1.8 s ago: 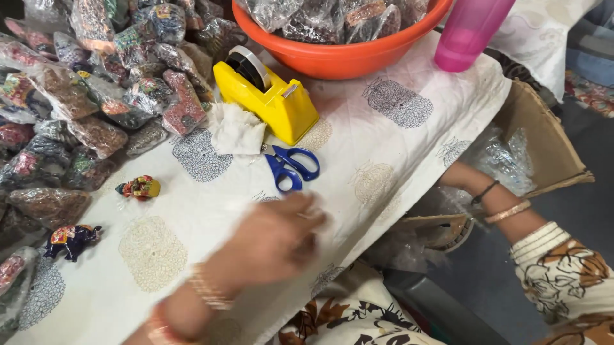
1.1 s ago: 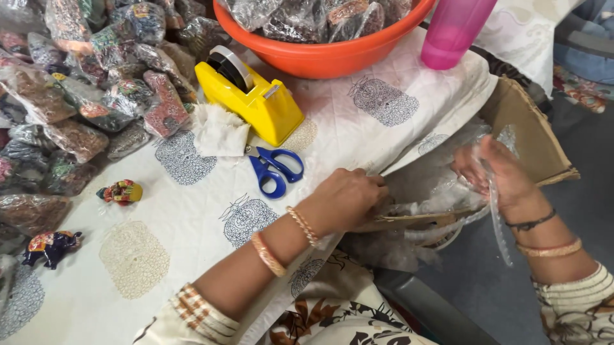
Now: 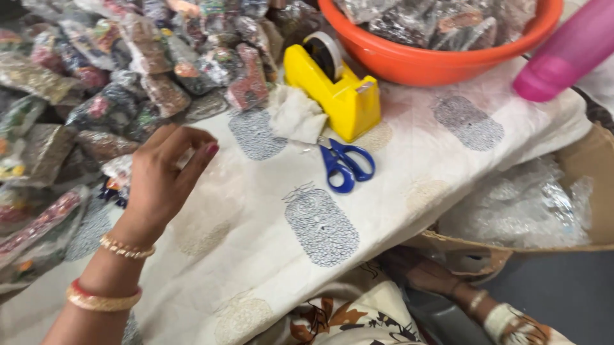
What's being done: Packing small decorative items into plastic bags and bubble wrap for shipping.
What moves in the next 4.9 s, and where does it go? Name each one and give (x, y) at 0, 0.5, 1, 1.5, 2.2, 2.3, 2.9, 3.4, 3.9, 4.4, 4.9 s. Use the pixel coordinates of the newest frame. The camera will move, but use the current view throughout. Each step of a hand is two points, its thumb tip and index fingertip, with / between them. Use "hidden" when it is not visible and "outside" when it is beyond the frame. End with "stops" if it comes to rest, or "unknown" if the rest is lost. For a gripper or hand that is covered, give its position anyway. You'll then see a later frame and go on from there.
clear bubble wrap sheet: (206, 196) (216, 196) (211, 204) (231, 178) (186, 126) (185, 123) (204, 135) (187, 135) (199, 158) (210, 150) (214, 164)
left hand: (215, 149)/(211, 145) (223, 153)/(215, 152) (209, 182)/(222, 155) (223, 177)/(218, 154) (106, 121)/(91, 114) (97, 122)/(79, 110) (121, 118)/(86, 93) (143, 112)/(146, 114) (177, 131)/(183, 126) (171, 130)/(171, 129) (185, 140)/(189, 135)
right hand: (396, 272)/(378, 257) (398, 257)/(390, 249) (430, 292)/(421, 282) (266, 173)/(248, 127) (257, 73)/(254, 64) (259, 71)/(257, 60) (260, 74)/(268, 56) (275, 63)/(281, 56) (238, 118)/(228, 87) (259, 94)/(270, 70) (245, 123)/(231, 104)

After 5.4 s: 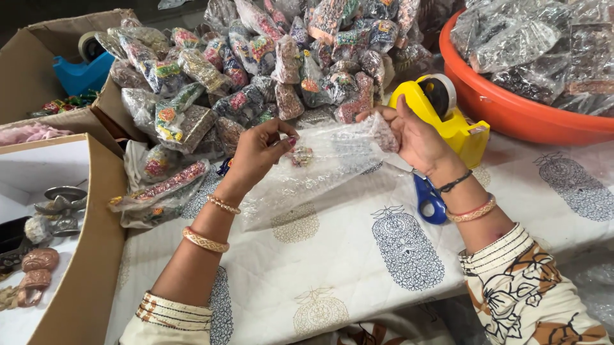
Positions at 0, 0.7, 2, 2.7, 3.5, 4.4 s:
clear bubble wrap sheet: (317, 168) (323, 162) (342, 168) (327, 169) (319, 173) (308, 187)
left hand: (294, 142)/(293, 138) (303, 150)/(304, 146) (314, 162)/(304, 155) (259, 126)/(255, 115) (345, 208)/(339, 194) (263, 191)/(251, 188)
right hand: (385, 113)/(366, 115) (416, 101)/(421, 89) (380, 121)/(381, 119) (382, 120)/(381, 108) (340, 171)/(332, 145) (333, 202)/(324, 157)

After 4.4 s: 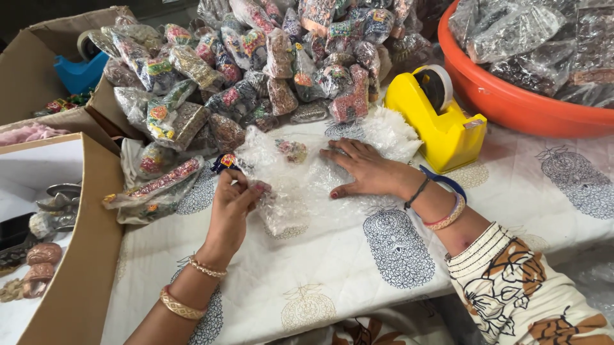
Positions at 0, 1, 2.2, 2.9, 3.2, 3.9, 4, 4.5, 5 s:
clear bubble wrap sheet: (307, 182) (304, 192) (319, 175) (302, 152) (311, 149) (331, 155) (332, 146) (323, 154) (336, 141)
left hand: (261, 187)/(249, 184) (239, 215)/(245, 201) (316, 133)/(313, 129) (289, 101)/(280, 95) (309, 103)/(299, 94) (324, 106)/(313, 86) (317, 100)/(306, 79) (321, 105)/(313, 78) (302, 93)/(295, 73)
right hand: (332, 197)/(323, 151) (336, 205)/(322, 155) (359, 131)/(367, 125) (346, 147)/(352, 123) (341, 147)/(336, 129) (349, 142)/(331, 131) (352, 139)/(342, 117) (345, 139)/(328, 131) (368, 122)/(365, 95)

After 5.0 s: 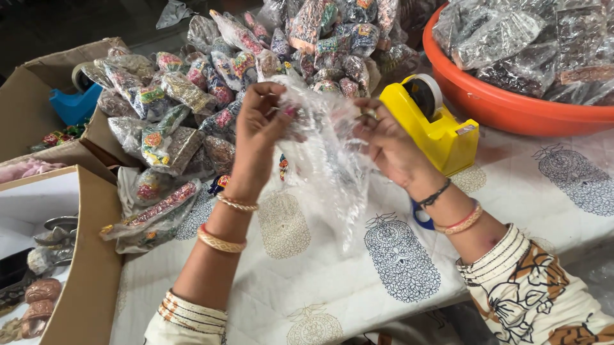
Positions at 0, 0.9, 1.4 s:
left hand: (291, 110)/(283, 91) (253, 114)/(251, 110) (250, 115)/(258, 110)
right hand: (358, 133)/(353, 107) (382, 119)/(376, 111) (386, 105)/(393, 88)

